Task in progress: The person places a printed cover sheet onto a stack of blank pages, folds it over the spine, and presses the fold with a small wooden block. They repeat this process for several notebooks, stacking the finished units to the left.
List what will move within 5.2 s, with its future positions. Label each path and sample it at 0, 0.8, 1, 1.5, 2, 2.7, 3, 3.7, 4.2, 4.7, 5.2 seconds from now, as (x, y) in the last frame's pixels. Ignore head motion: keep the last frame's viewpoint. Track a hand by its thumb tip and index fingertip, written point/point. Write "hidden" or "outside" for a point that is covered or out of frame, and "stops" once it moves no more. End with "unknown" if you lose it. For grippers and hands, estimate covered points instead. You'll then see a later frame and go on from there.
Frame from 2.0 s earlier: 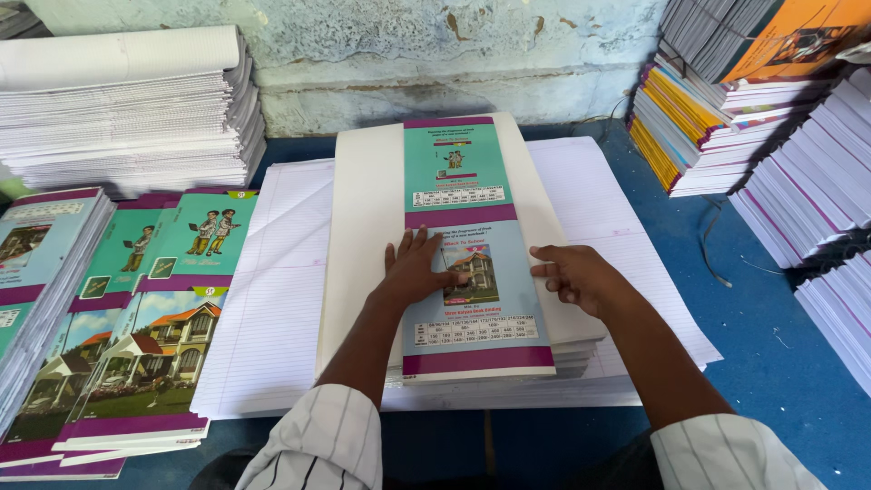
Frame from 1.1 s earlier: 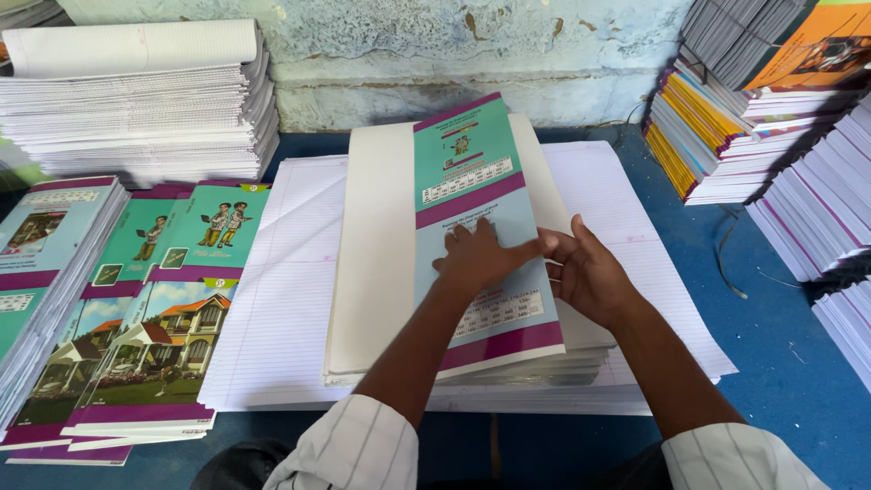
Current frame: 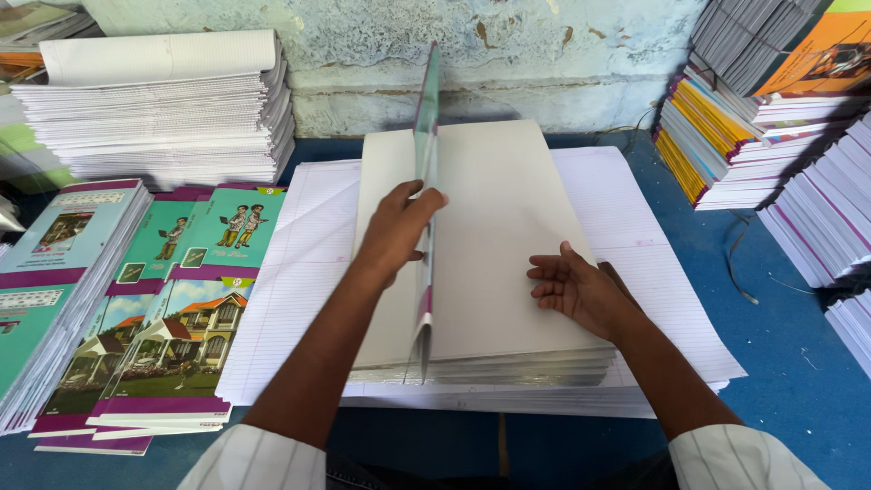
folded teal and purple notebook cover: (427, 211) (370, 222) (358, 223) (344, 230) (306, 228) (242, 254) (225, 255) (201, 280) (193, 293) (198, 299) (200, 294)
left hand: (442, 199)/(418, 186) (334, 215)/(336, 197) (312, 222)/(315, 201) (289, 243)/(290, 222) (246, 259)/(249, 228) (180, 291)/(181, 257) (159, 296)/(157, 264) (134, 309)/(131, 288) (130, 329)/(130, 303) (132, 336)/(133, 311) (197, 300)/(193, 286)

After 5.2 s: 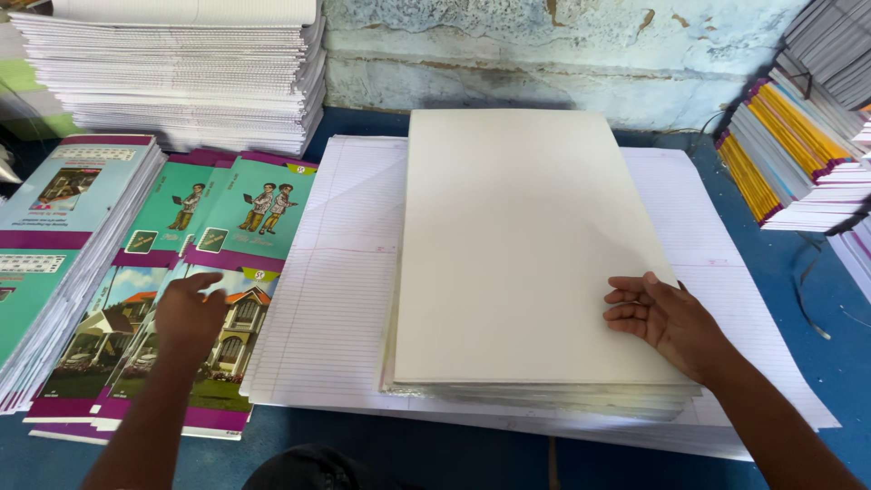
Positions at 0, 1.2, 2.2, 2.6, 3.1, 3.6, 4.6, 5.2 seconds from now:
printed cover sheet with white back: (525, 238) (530, 243) (536, 239) (537, 239) (562, 242) (611, 250) (615, 260) (613, 261)
left hand: (223, 292)/(219, 275) (438, 320)/(420, 291) (426, 306)/(401, 279) (422, 307)/(406, 288) (444, 312)/(420, 283) (485, 316)/(459, 286) (495, 314)/(477, 290) (540, 302)/(533, 299)
right hand: (649, 270)/(609, 286) (655, 307)/(673, 300) (685, 297)/(678, 288) (688, 302)/(686, 285) (714, 296)/(715, 281) (799, 271)/(765, 275) (810, 256)/(751, 247) (803, 255)/(735, 235)

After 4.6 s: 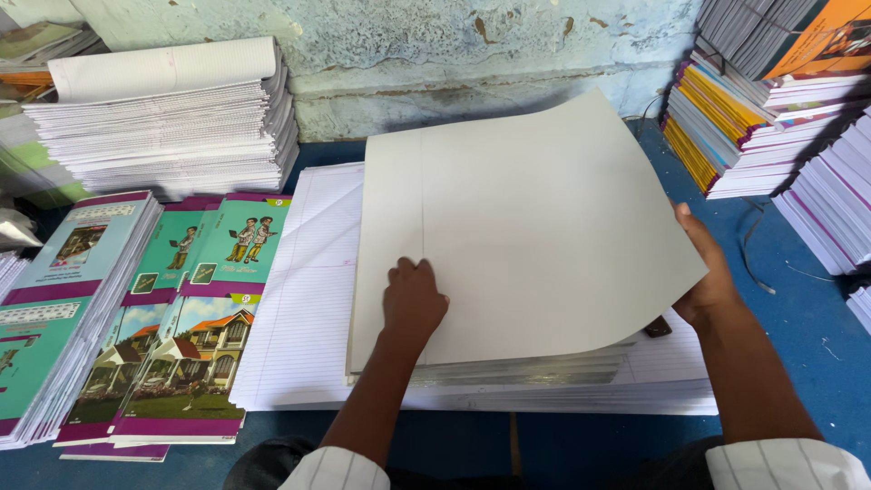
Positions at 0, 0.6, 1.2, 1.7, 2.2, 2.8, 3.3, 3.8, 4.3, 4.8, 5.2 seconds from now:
printed cover sheet with white back: (547, 238) (545, 240) (532, 238) (528, 235) (525, 227) (501, 210) (491, 210) (490, 210) (496, 212) (495, 213) (491, 217)
left hand: (441, 299)/(424, 280) (479, 283)/(476, 282) (483, 291)/(486, 273) (456, 250)/(462, 251) (446, 225)/(460, 253) (458, 230)/(461, 252) (454, 235)/(456, 252) (452, 235)/(458, 249) (453, 234)/(459, 249) (457, 236)/(436, 245) (454, 251)/(430, 247)
right hand: (684, 207)/(649, 208) (676, 206)/(633, 199) (605, 235)/(599, 203) (565, 248)/(559, 214) (519, 268)/(514, 234) (480, 294)/(471, 260) (490, 243)/(487, 220) (487, 224)/(501, 181) (491, 228)/(509, 189) (489, 228)/(509, 189) (483, 235)/(500, 193)

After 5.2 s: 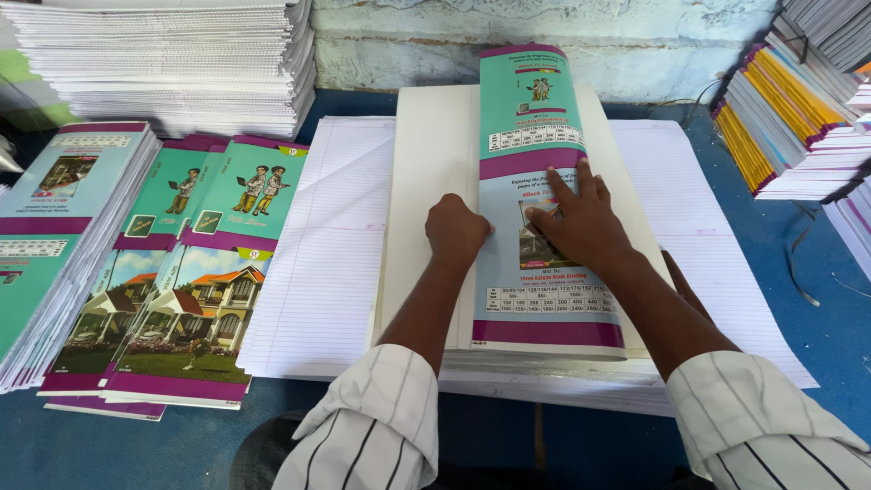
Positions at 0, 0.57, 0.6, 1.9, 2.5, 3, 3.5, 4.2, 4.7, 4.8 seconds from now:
left hand: (492, 228)/(466, 221) (485, 228)/(466, 220) (485, 228)/(466, 220) (471, 228)/(459, 221) (471, 218)/(465, 199) (492, 231)/(490, 210) (491, 222)/(488, 209) (507, 207)/(495, 183) (516, 211)/(494, 177) (516, 211)/(494, 178)
right hand: (528, 214)/(551, 170) (524, 219)/(547, 174) (524, 220)/(547, 175) (514, 221)/(537, 177) (513, 223)/(535, 177) (513, 227)/(533, 181) (525, 207)/(534, 181) (528, 194)/(535, 155) (528, 203)/(554, 156) (529, 203)/(554, 157)

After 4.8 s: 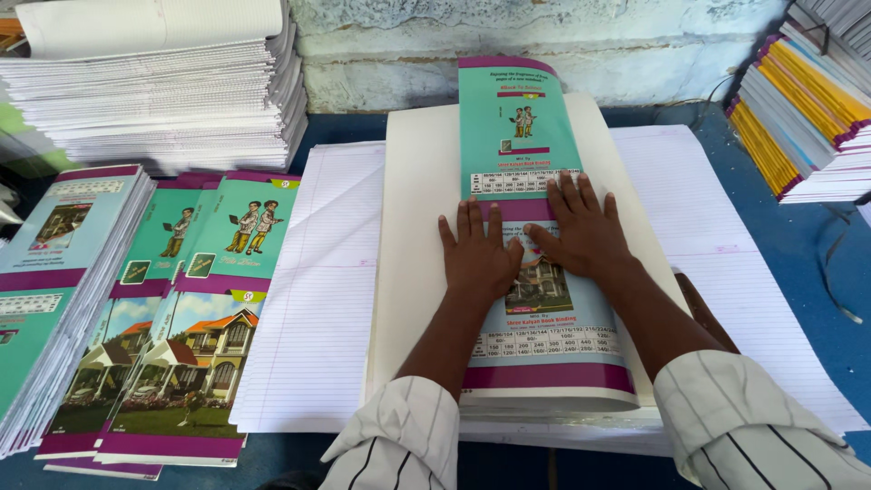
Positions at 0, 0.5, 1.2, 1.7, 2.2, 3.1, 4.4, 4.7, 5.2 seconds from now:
small dark wooden block: (704, 312) (704, 312) (704, 312) (704, 312) (704, 312) (699, 328) (618, 243) (631, 266) (646, 330)
right hand: (529, 231)/(554, 180) (537, 230)/(556, 196) (540, 278)/(561, 234) (548, 284)/(563, 238) (574, 261)/(590, 233) (680, 313)/(698, 297) (598, 249)/(583, 221) (611, 273)/(590, 244) (627, 341)/(591, 312)

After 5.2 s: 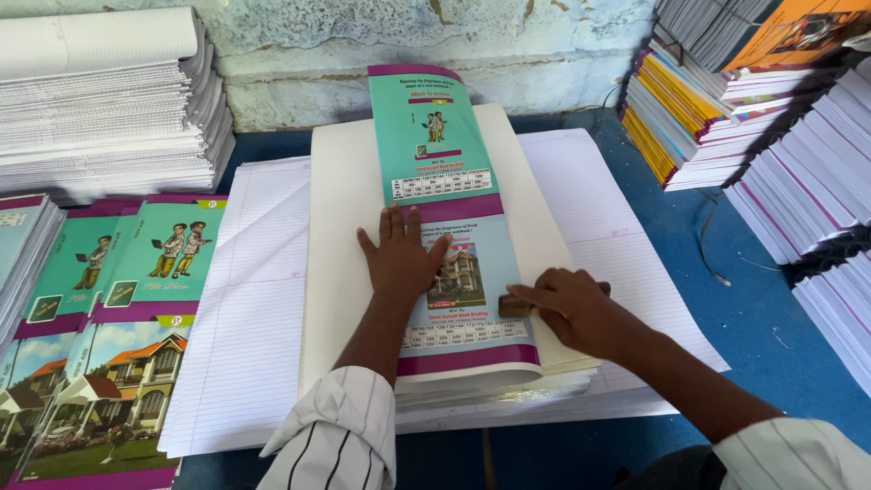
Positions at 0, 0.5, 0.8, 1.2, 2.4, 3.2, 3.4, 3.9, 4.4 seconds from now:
printed cover sheet with white back: (450, 223) (448, 223) (449, 225) (450, 225) (452, 232) (452, 238) (453, 239) stops
small dark wooden block: (548, 299) (556, 326) (558, 339) (561, 346) (525, 264) (517, 239) (514, 227) (511, 211) (509, 205)
left hand: (446, 239)/(410, 210) (446, 239)/(410, 210) (447, 239)/(411, 211) (447, 240)/(411, 211) (449, 248)/(415, 218) (451, 256)/(417, 223) (452, 258)/(417, 224) (451, 260)/(417, 226) (450, 262)/(433, 229)
right hand: (538, 313)/(506, 291) (551, 344)/(515, 325) (556, 358)/(516, 339) (556, 364)/(516, 343) (519, 271)/(508, 246) (520, 247)/(501, 223) (517, 237)/(503, 214) (514, 219)/(500, 196) (510, 214)/(500, 189)

